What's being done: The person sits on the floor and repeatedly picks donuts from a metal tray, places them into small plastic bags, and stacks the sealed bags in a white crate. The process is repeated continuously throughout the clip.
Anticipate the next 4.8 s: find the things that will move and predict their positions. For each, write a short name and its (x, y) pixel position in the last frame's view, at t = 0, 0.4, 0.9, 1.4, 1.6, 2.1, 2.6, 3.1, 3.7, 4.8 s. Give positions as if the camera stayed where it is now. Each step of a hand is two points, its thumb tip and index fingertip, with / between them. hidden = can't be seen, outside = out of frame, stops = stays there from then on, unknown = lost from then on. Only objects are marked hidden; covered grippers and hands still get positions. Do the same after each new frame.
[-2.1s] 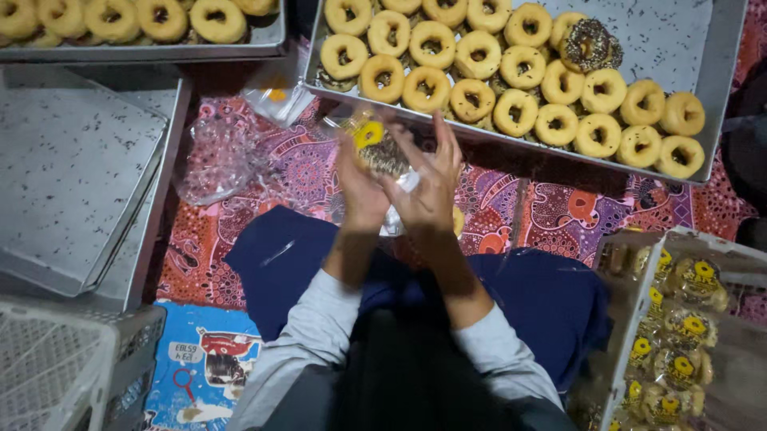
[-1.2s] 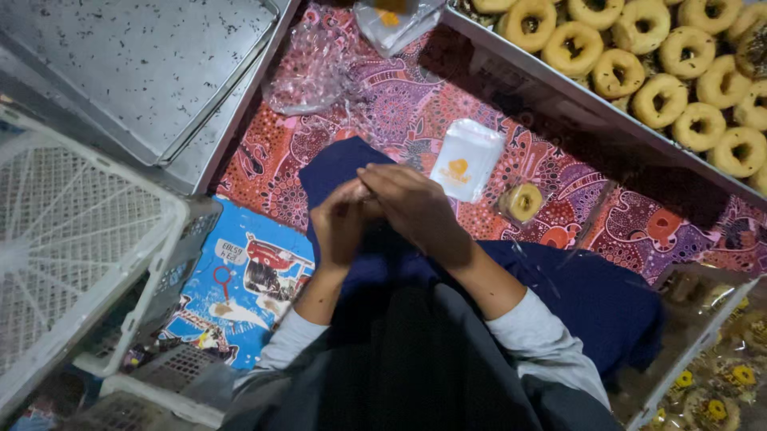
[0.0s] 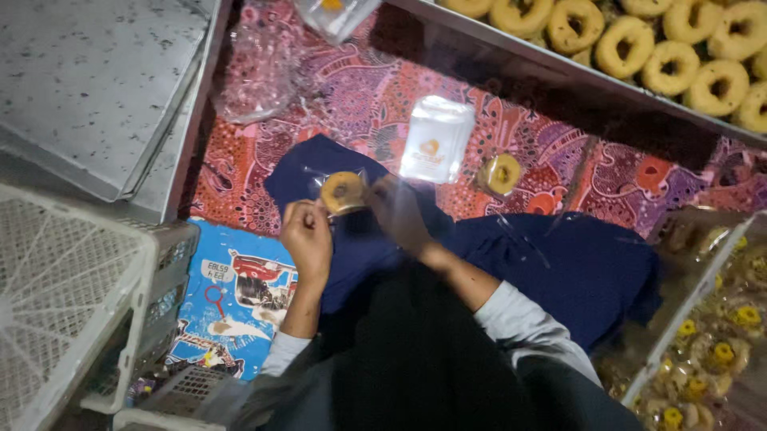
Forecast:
sprinkled donut in clear bag: (343, 192) (540, 145) (554, 164) stops
chocolate sprinkled donut: (624, 47) (624, 47) (624, 47) (624, 47) (624, 47) (618, 53) (484, 90) hidden hidden (331, 179)
clear bag with yellow logo: (436, 141) (449, 125) (457, 116) (498, 61) (470, 81) (441, 77) (484, 69) (418, 161) hidden (327, 178)
left hand: (320, 195)/(321, 204) (439, 125)/(440, 109) (450, 128)/(447, 103) (484, 125)/(479, 104) (453, 77)/(445, 63) (402, 56)/(446, 58) (437, 69)/(479, 42) (394, 164)/(394, 148) (329, 189)/(330, 181) (303, 181)/(312, 181)
right hand: (366, 183)/(372, 184) (557, 139)/(557, 136) (462, 118)/(462, 110) (480, 122)/(488, 100) (488, 112)/(486, 102) (607, 70)/(650, 35) (470, 119)/(509, 71) (413, 159)/(416, 143) (335, 194)/(320, 171) (356, 162)/(356, 170)

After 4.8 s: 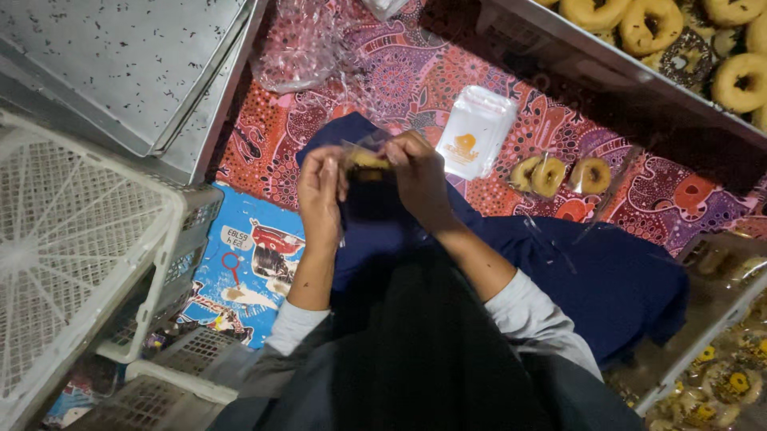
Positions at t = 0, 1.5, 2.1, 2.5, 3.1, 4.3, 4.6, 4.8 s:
chocolate sprinkled donut: (368, 164) (583, 173) stops
chocolate sprinkled donut: (743, 83) (743, 83) (743, 83) (744, 67) (577, 105) (406, 166) (369, 180) (365, 192)
clear bag with yellow logo: (366, 162) (583, 173) stops
clear bag with yellow logo: (475, 133) (490, 118) (564, 81) (525, 62) (509, 36) (391, 146) (363, 172) (359, 175)
left hand: (334, 164)/(344, 164) (485, 134)/(489, 122) (514, 126)/(514, 121) (503, 65)/(501, 31) (452, 19)/(491, 6) (365, 175)/(366, 165) (356, 175)/(356, 162) (340, 172)/(331, 156)
right hand: (391, 150)/(389, 158) (531, 130)/(547, 120) (527, 137)/(536, 112) (693, 53)/(707, 44) (574, 118)/(609, 75) (369, 177)/(360, 155) (403, 172)/(399, 152) (386, 185)/(376, 175)

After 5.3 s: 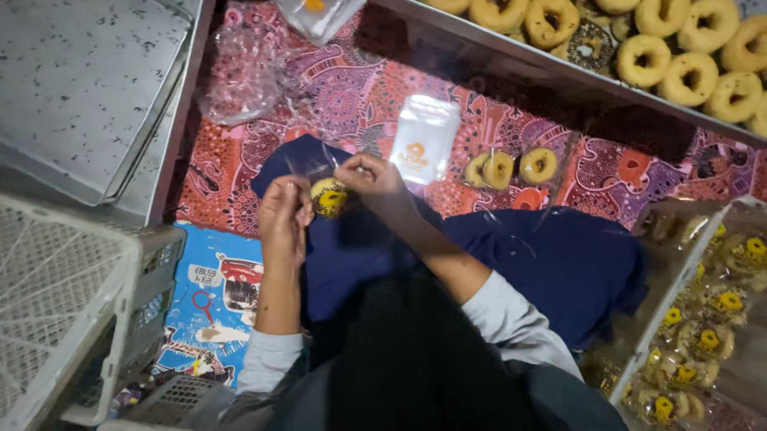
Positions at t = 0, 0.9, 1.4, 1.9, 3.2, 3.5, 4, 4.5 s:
chocolate sprinkled donut: (330, 198) (342, 216) (616, 228) (580, 244) (519, 200) stops
sprinkled donut in clear bag: (499, 170) (499, 170) (515, 170) (493, 175) hidden (449, 171) (430, 175) (345, 225)
clear bag with yellow logo: (324, 186) (339, 217) (611, 229) (575, 244) (519, 200) stops
left hand: (302, 188)/(308, 190) (323, 221)/(323, 224) (515, 173)/(500, 154) (493, 163)/(491, 152) (426, 199)/(433, 181) (445, 209)/(461, 179) (440, 181)/(433, 167) (323, 205)/(331, 202)
right hand: (347, 174)/(343, 179) (370, 209)/(375, 200) (617, 237)/(638, 221) (582, 247)/(609, 219) (458, 188)/(450, 187) (537, 165)/(542, 154) (463, 208)/(467, 184) (369, 197)/(361, 185)

